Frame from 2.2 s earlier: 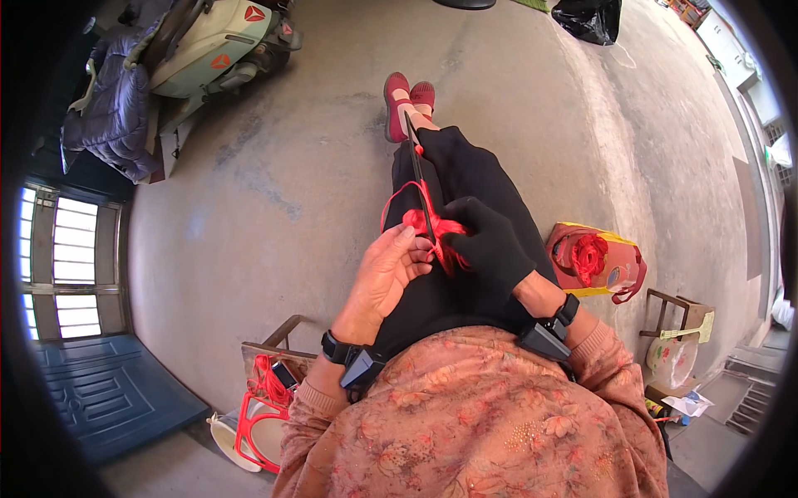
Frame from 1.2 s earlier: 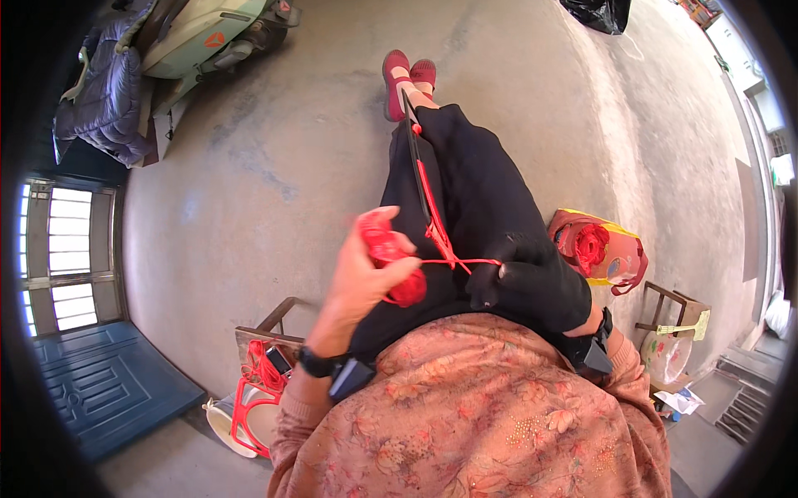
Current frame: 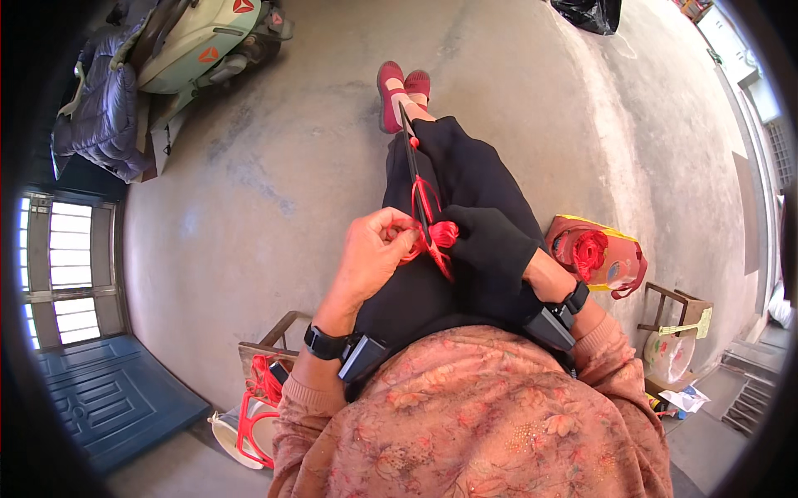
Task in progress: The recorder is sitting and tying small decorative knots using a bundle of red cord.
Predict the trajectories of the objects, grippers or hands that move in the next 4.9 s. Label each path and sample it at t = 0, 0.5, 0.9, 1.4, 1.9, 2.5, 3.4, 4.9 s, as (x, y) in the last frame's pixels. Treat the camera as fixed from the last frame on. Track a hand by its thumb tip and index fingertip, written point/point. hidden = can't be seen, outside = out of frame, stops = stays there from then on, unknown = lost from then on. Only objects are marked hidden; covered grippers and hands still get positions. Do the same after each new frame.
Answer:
bundle of red cord: (424, 235) (563, 208) (486, 255) (504, 242) (443, 243) (295, 330) (356, 221) (475, 211)
left hand: (413, 235)/(412, 228) (410, 233)/(458, 260) (331, 277)/(370, 269) (372, 325)/(389, 336) (423, 247)/(424, 226) (207, 306)/(243, 257) (364, 236)/(355, 218) (372, 234)/(383, 239)
right hand: (447, 240)/(440, 220) (596, 201)/(568, 180) (469, 249)/(471, 228) (488, 230)/(480, 216) (459, 241)/(449, 211) (415, 266)/(401, 233) (466, 211)/(463, 187) (481, 225)/(479, 198)

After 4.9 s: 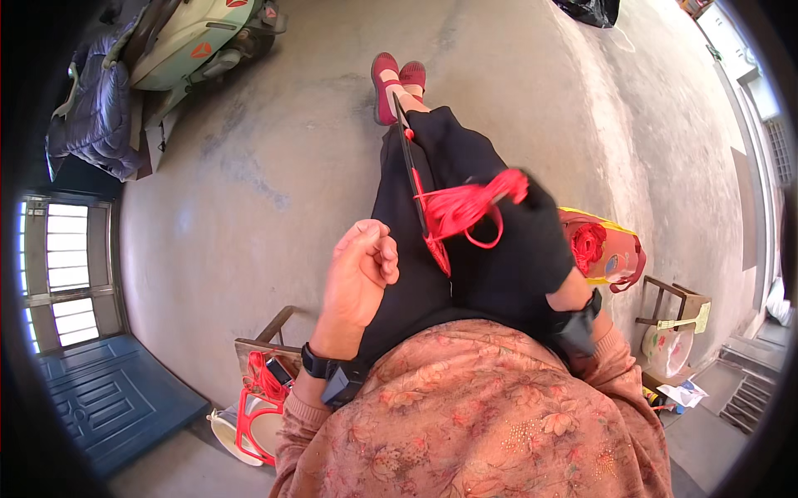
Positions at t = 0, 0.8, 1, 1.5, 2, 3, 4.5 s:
bundle of red cord: (471, 203) (442, 253) (441, 254) (473, 230) (395, 220) (399, 251) (517, 255)
left hand: (366, 228)/(378, 232) (338, 277)/(357, 274) (372, 324)/(379, 332) (398, 233)/(408, 214) (381, 217)/(385, 207) (421, 252)/(400, 228) (309, 242)/(363, 230)
right hand: (478, 218)/(476, 190) (433, 264)/(434, 235) (429, 269)/(428, 238) (463, 231)/(461, 209) (459, 216)/(460, 173) (499, 270)/(494, 265) (499, 244)/(484, 228)

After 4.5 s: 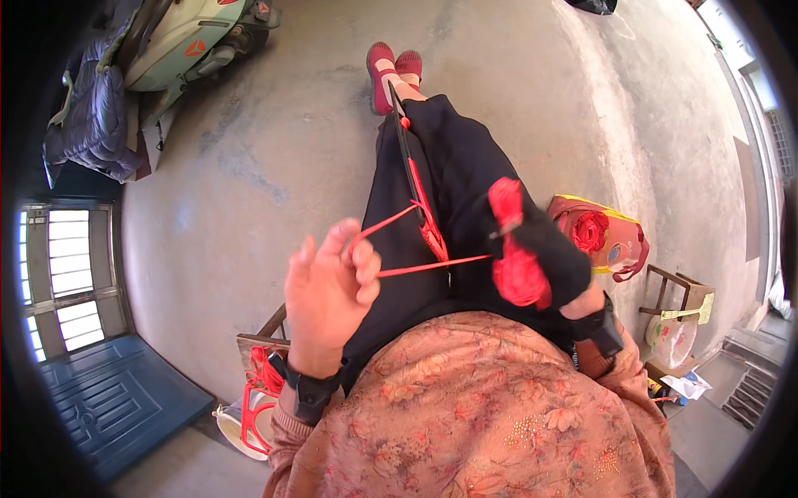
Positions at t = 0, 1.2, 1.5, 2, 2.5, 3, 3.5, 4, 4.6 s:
bundle of red cord: (515, 245) (422, 221) (348, 214) (344, 254) (390, 238) (414, 247) (449, 201) (438, 170) (467, 234)
left hand: (301, 236)/(355, 222) (416, 221)/(424, 209) (302, 196)/(328, 190) (358, 238)/(351, 211) (402, 241)/(375, 200) (412, 239)/(421, 222) (436, 235)/(424, 195) (430, 218)/(416, 184) (325, 243)/(375, 235)
right hand: (496, 234)/(481, 217) (445, 229)/(440, 204) (442, 199)/(447, 148) (484, 213)/(482, 231) (478, 196)/(479, 178) (447, 230)/(441, 207) (469, 194)/(460, 182) (479, 175)/(468, 145) (440, 242)/(441, 223)

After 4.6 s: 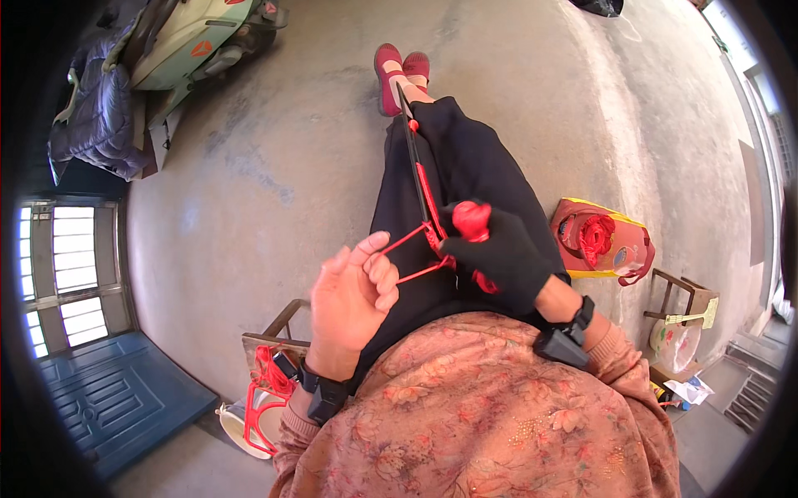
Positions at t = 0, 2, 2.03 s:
bundle of red cord: (475, 237) (238, 283) (247, 270)
left hand: (333, 245)/(383, 237) (168, 246)/(229, 225) (170, 239)/(231, 215)
right hand: (448, 245)/(449, 226) (429, 236)/(417, 207) (442, 234)/(436, 210)

